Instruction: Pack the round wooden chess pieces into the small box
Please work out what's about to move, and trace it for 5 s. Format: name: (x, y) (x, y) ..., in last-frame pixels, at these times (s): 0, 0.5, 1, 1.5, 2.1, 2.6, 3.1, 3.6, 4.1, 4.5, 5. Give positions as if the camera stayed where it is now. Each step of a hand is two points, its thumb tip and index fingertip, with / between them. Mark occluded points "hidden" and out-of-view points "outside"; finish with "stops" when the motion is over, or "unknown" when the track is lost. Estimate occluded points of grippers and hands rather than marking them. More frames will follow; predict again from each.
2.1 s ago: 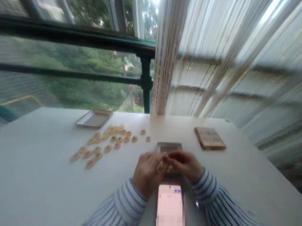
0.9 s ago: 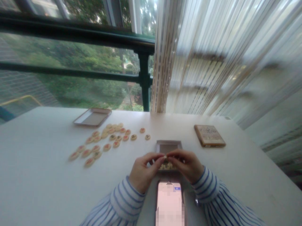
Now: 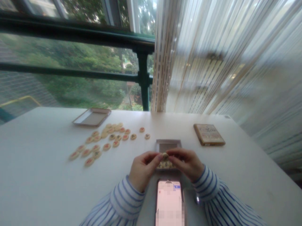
round wooden chess piece with dark character: (165, 156) (165, 155) (166, 155) (166, 155) (169, 151) (167, 156) stops
left hand: (162, 158)/(163, 157) (164, 158)/(164, 155) (164, 157)/(164, 156) (163, 157)/(163, 155) (153, 150)/(153, 150) (155, 153)/(156, 152) stops

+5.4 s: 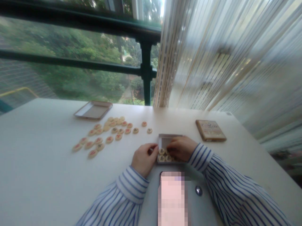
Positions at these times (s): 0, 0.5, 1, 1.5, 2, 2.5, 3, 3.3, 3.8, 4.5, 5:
left hand: (158, 148)/(158, 147) (158, 148)/(158, 147) (158, 148)/(158, 147) (158, 148)/(158, 147) (159, 150)/(158, 146) (159, 150)/(158, 145) (157, 150)/(157, 144) (150, 147)/(151, 143) (107, 131)/(108, 128) (98, 118)/(100, 117) (107, 130)/(107, 127)
right hand: (171, 153)/(168, 152) (171, 154)/(168, 151) (171, 153)/(169, 151) (172, 154)/(169, 150) (186, 140)/(185, 136) (184, 144)/(180, 141) (185, 142)/(184, 138) (179, 137)/(178, 134) (153, 128)/(152, 126) (133, 122)/(133, 122) (128, 124)/(129, 125)

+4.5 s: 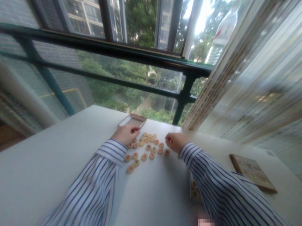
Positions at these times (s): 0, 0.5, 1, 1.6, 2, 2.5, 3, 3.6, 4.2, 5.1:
round wooden chess piece with dark character: hidden hidden hidden (154, 138) (150, 136) (146, 136) (149, 138) (152, 138) (155, 140) (182, 164)
left hand: (140, 132)/(140, 131) (144, 144)/(143, 141) (144, 144)/(141, 144) (142, 136)/(143, 134) (142, 135)/(145, 133) (143, 135)/(147, 137) (147, 135)/(150, 134) (149, 142)/(153, 135) (154, 145)/(157, 137) (181, 169)/(181, 159)
right hand: (167, 142)/(166, 141) (161, 142)/(161, 142) (158, 141)/(158, 142) (157, 141)/(156, 142) (154, 139)/(152, 137) (148, 142)/(147, 134) (149, 142)/(149, 138) (154, 144)/(154, 137) (173, 150)/(172, 142) (212, 174)/(208, 164)

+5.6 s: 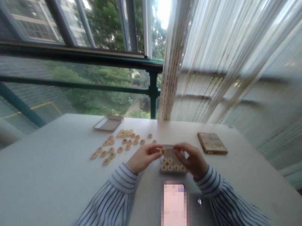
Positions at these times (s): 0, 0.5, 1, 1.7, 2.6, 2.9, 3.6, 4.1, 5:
round wooden chess piece with dark character: (163, 151) (168, 154) (173, 160) stops
left hand: (162, 155)/(164, 148) (168, 158)/(168, 151) (173, 164)/(173, 158) (174, 165)/(176, 161) (172, 163)/(174, 160) stops
right hand: (176, 153)/(174, 149) (181, 160)/(178, 157) (177, 167)/(175, 157) (177, 167)/(177, 163) (179, 165)/(177, 162) (179, 168)/(175, 157) (178, 167)/(175, 160) stops

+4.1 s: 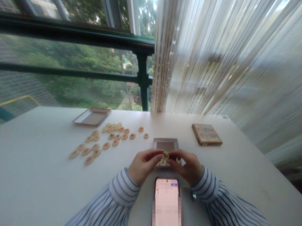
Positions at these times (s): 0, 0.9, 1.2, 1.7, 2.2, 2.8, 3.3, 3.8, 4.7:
round wooden chess piece with dark character: (166, 155) (166, 155) (166, 156) (170, 149) (170, 152) stops
left hand: (162, 157)/(165, 152) (163, 158)/(165, 153) (163, 158)/(165, 154) (154, 149)/(154, 147) stops
right hand: (170, 162)/(168, 156) (169, 164)/(167, 155) (169, 164)/(167, 154) (173, 156)/(170, 149) (171, 156)/(170, 152) (170, 157)/(172, 155) stops

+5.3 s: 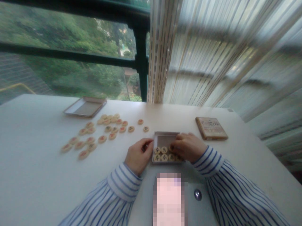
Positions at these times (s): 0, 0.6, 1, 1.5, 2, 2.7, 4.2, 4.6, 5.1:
right hand: (173, 151)/(173, 149) (174, 150)/(173, 149) (174, 151)/(173, 150) (174, 151)/(172, 150) (174, 151)/(172, 150) (175, 152)/(173, 150) (181, 140)/(180, 135) (181, 140)/(179, 132) (180, 140)/(178, 133)

